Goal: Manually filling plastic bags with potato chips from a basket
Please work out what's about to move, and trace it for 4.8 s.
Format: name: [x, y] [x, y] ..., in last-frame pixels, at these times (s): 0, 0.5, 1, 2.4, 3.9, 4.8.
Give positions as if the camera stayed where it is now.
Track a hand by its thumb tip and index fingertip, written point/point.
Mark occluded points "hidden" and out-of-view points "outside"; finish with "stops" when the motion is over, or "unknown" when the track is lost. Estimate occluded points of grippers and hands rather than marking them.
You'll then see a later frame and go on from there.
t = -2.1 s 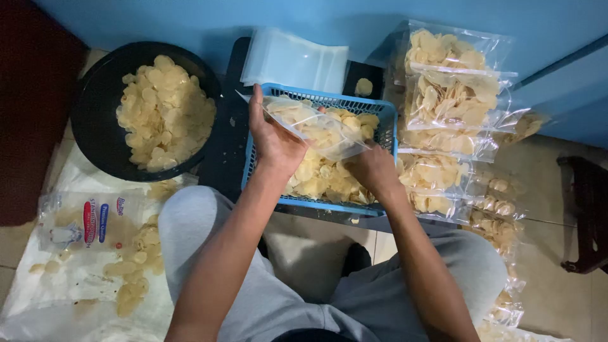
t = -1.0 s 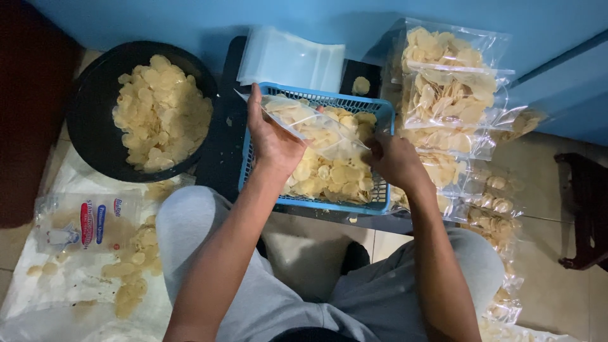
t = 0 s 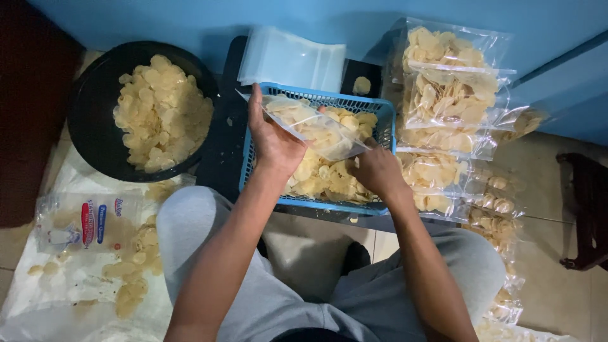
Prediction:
handful of potato chips: hidden [370, 136] [339, 138] hidden hidden hidden
left hand: [244, 76]/[281, 85] [247, 80]/[279, 86] [248, 87]/[274, 92] [281, 94]/[297, 101] [242, 84]/[273, 88] [238, 81]/[269, 83]
right hand: [349, 163]/[356, 160] [368, 140]/[372, 129] [356, 141]/[355, 136] [333, 174]/[336, 138] [348, 169]/[361, 157] [347, 189]/[360, 162]

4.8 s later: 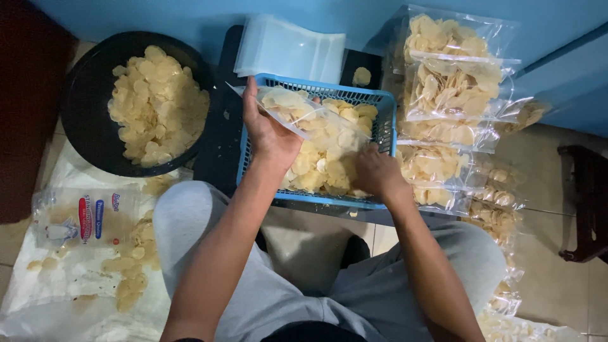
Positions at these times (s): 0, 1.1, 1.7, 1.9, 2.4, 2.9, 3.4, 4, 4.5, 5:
handful of potato chips: hidden hidden hidden hidden hidden hidden [367, 116] [388, 117] [338, 138] hidden
left hand: [238, 73]/[269, 75] [239, 70]/[268, 76] [242, 70]/[270, 80] [243, 69]/[272, 79] [242, 71]/[271, 81] [247, 69]/[275, 81] [244, 72]/[275, 80] [244, 85]/[276, 88] [254, 83]/[280, 89] [265, 83]/[288, 87]
right hand: [348, 184]/[362, 157] [376, 153]/[375, 154] [378, 143]/[377, 141] [362, 149]/[361, 144] [363, 146]/[360, 135] [336, 157]/[348, 151] [364, 147]/[368, 132] [385, 129]/[395, 120] [349, 148]/[346, 138] [363, 177]/[344, 124]

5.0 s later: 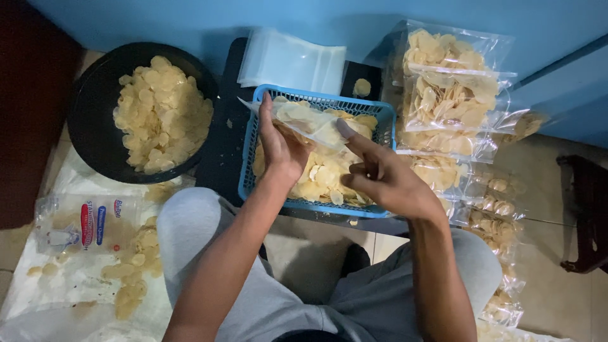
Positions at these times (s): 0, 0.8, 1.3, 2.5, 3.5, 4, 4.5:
clear plastic bag of chips: [306, 124] [317, 139] [315, 140] [291, 124] stops
left hand: [262, 92]/[286, 96] [272, 98]/[293, 102] [275, 96]/[288, 102] [232, 83]/[262, 88] [237, 84]/[267, 87] [236, 83]/[270, 89] [235, 84]/[264, 87]
right hand: [358, 182]/[340, 131] [337, 189]/[323, 150] [327, 199]/[347, 185] [333, 185]/[341, 163] [337, 175]/[336, 172] [350, 170]/[351, 163] [336, 180]/[332, 169]

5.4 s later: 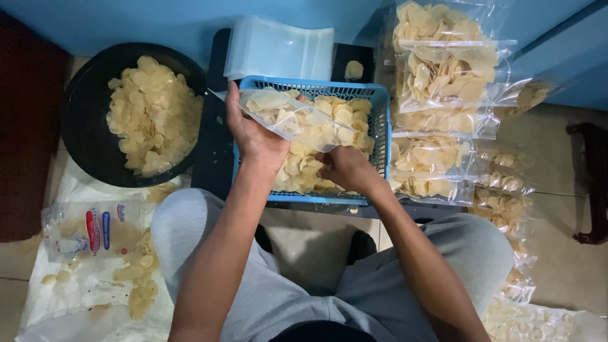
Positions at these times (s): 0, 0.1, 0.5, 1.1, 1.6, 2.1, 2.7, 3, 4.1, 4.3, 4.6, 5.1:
clear plastic bag of chips: [288, 118] [287, 117] [288, 117] [288, 117] [286, 116] [288, 114] [294, 119] [299, 124] [305, 127] [307, 128] [306, 127] [305, 124]
handful of potato chips: hidden hidden hidden hidden [340, 148] [369, 105] [336, 138] hidden hidden hidden hidden hidden
left hand: [221, 79]/[253, 78] [218, 78]/[250, 78] [220, 78]/[248, 78] [218, 79]/[250, 79] [217, 83]/[254, 83] [231, 87]/[263, 91] [238, 91]/[267, 91] [255, 97]/[278, 100] [268, 93]/[293, 101] [270, 93]/[298, 103] [268, 91]/[296, 102] [258, 89]/[287, 97]
right hand: [321, 167]/[330, 170] [318, 172]/[331, 172] [331, 158]/[339, 155] [327, 181]/[324, 170] [342, 158]/[347, 145] [364, 116]/[378, 107] [339, 135]/[339, 130] [326, 129]/[336, 131] [332, 144]/[343, 151] [336, 142]/[346, 142] [332, 144]/[341, 145] [318, 168]/[326, 153]

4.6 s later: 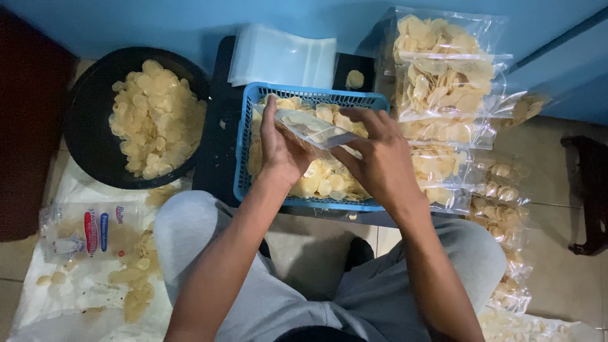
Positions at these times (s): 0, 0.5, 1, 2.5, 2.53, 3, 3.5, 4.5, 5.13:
clear plastic bag of chips: [307, 130] [306, 128] [303, 129] [303, 128] [303, 128] [305, 129] [293, 118] [299, 121] [296, 123]
left hand: [270, 95]/[298, 105] [260, 93]/[289, 101] [258, 92]/[287, 100] [256, 97]/[284, 100] [256, 97]/[284, 100] [260, 99]/[286, 106] [230, 77]/[264, 85] [223, 81]/[261, 85] [221, 81]/[260, 85]
right hand: [332, 148]/[341, 149] [318, 172]/[327, 157] [324, 169]/[332, 155] [322, 175]/[322, 159] [322, 176]/[323, 160] [318, 178]/[326, 161] [378, 134]/[377, 132] [356, 137]/[356, 124] [353, 139]/[352, 132]

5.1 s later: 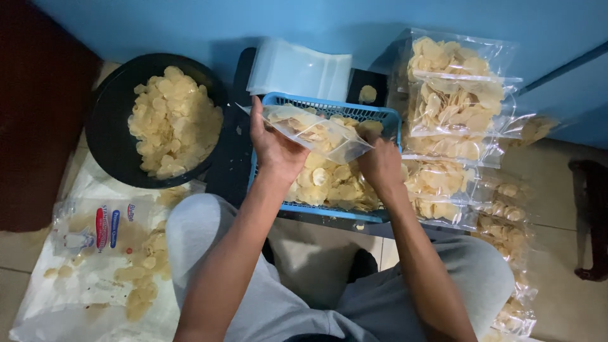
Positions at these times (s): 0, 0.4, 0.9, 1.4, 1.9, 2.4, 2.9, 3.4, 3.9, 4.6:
clear plastic bag of chips: [312, 131] [309, 128] [312, 128] [311, 132] [318, 137] [319, 135] [319, 135] [321, 139] [323, 142] [324, 143]
handful of potato chips: [370, 128] [370, 131] [362, 145] [329, 147] hidden hidden hidden hidden hidden hidden
left hand: [245, 87]/[278, 93] [245, 93]/[277, 98] [252, 94]/[284, 102] [266, 98]/[290, 104] [270, 100]/[293, 104] [272, 97]/[295, 102] [273, 98]/[298, 107] [278, 105]/[298, 114] [280, 102]/[297, 109] [280, 104]/[302, 110]
right hand: [362, 149]/[362, 143] [372, 139]/[378, 132] [370, 155]/[373, 140] [346, 158]/[344, 166] [335, 178]/[363, 196] [332, 169]/[331, 146] [332, 170]/[337, 135] [326, 170]/[328, 147] [328, 174]/[325, 146] [330, 184]/[331, 153]

